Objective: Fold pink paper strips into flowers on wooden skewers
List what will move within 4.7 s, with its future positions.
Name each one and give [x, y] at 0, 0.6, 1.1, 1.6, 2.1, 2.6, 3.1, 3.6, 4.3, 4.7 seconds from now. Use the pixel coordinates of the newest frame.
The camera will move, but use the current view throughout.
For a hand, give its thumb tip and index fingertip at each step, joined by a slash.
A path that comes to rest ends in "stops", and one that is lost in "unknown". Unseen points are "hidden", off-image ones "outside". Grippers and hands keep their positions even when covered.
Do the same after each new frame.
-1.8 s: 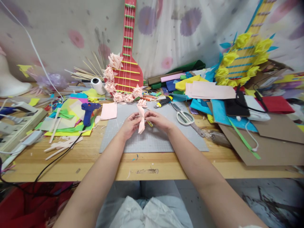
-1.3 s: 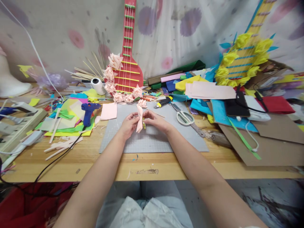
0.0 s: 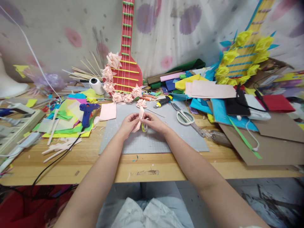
small yellow spool: [144, 127] [145, 127] [148, 126] [146, 126] [144, 126] [145, 126] [151, 123] stops

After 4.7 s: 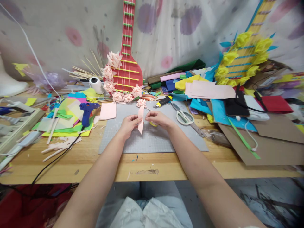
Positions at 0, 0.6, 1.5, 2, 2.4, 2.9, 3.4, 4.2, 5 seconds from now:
folded pink paper strip bundle: [141, 119] [141, 119] [140, 117] [139, 118] [141, 118] [140, 119] [139, 118] [138, 118] [135, 118]
small yellow spool: [153, 124] [152, 124] [146, 123] [150, 120] [153, 120] [152, 121] [151, 123] hidden [146, 125]
left hand: [144, 118]/[142, 119] [143, 118]/[143, 120] [142, 116]/[142, 116] [140, 115]/[141, 116] [142, 115]/[143, 117] [144, 117]/[142, 118] [144, 117]/[141, 119] [143, 117]/[140, 119] [138, 115]/[137, 116]
right hand: [146, 120]/[146, 120] [145, 120]/[145, 120] [142, 116]/[142, 119] [146, 115]/[145, 116] [147, 116]/[147, 116] [147, 117]/[147, 116] [144, 123]/[144, 122] [145, 118]/[145, 118] [141, 117]/[140, 115]

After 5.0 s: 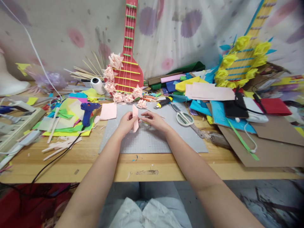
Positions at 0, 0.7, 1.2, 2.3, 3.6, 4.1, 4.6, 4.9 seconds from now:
folded pink paper strip bundle: [135, 118] [130, 116] [128, 115] [126, 116] [128, 117] [128, 119] [127, 118] [129, 116]
small yellow spool: [146, 125] [137, 127] [137, 127] [137, 127] [135, 120] [148, 105] [162, 99] [168, 99]
white-handled scissors: [182, 117] [184, 118] [164, 118] [166, 117] [182, 124] stops
left hand: [139, 116]/[137, 117] [135, 115]/[133, 115] [132, 117]/[132, 116] [129, 118]/[129, 117] [131, 113]/[130, 115] [129, 116]/[129, 116] [129, 115]/[127, 115] [130, 113]/[128, 113]
right hand: [141, 118]/[140, 116] [181, 119]/[186, 120] [161, 125]/[164, 115] [165, 122]/[168, 115] [134, 114]/[136, 116] [146, 105]/[149, 105] [160, 99]/[162, 99] [136, 114]/[136, 115]

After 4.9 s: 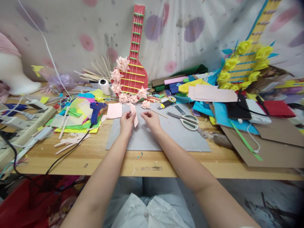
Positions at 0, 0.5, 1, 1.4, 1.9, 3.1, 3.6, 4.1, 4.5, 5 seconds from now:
folded pink paper strip bundle: [134, 115] [135, 117] [137, 117] [139, 118] [140, 119] [140, 120] [141, 121] [145, 122] stops
left hand: [136, 112]/[133, 112] [137, 114]/[134, 114] [139, 114]/[135, 115] [141, 117]/[137, 114] [142, 120]/[139, 114] [136, 117]/[138, 109] [136, 117]/[140, 106] [146, 127]/[144, 117] [145, 127]/[144, 117] [143, 123]/[145, 119]
right hand: [141, 113]/[141, 115] [140, 116]/[140, 117] [140, 116]/[139, 117] [140, 119]/[140, 119] [141, 120]/[142, 121] [143, 119]/[141, 119] [144, 119]/[142, 119] [147, 118]/[144, 117] stops

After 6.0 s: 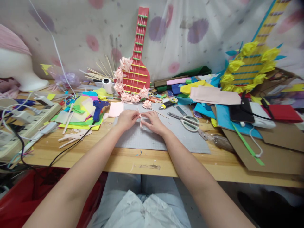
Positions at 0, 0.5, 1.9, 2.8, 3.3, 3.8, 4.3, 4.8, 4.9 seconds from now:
left hand: [140, 116]/[139, 117] [140, 117]/[139, 118] [141, 119]/[140, 120] [141, 118]/[139, 119] [137, 120]/[137, 120] [135, 119]/[134, 121] [117, 110]/[114, 107] [123, 114]/[120, 111] [123, 113]/[119, 108]
right hand: [142, 122]/[140, 115] [142, 120]/[141, 116] [145, 119]/[146, 120] [144, 121]/[146, 121] [147, 119]/[147, 120] [151, 118]/[149, 118] stops

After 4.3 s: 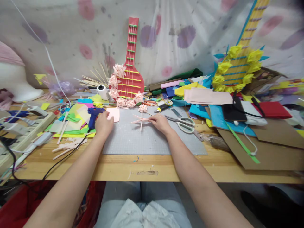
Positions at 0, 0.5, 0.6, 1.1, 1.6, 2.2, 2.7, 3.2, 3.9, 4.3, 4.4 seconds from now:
folded pink paper strip bundle: [142, 120] [142, 120] [141, 120] [141, 123] [141, 123] [141, 123] [138, 122] stops
thin wooden skewer: [150, 114] [150, 114] [150, 114] [150, 114] [150, 114] [150, 114] [150, 117] [141, 120] hidden hidden hidden
left hand: [113, 117]/[110, 114] [119, 120]/[116, 116] [119, 119]/[115, 114] [107, 116]/[106, 113] [96, 119]/[88, 116] [117, 119]/[108, 110] [133, 124]/[132, 119] [132, 124]/[130, 118] [127, 124]/[129, 121] [135, 129]/[138, 121] [135, 129]/[139, 124]

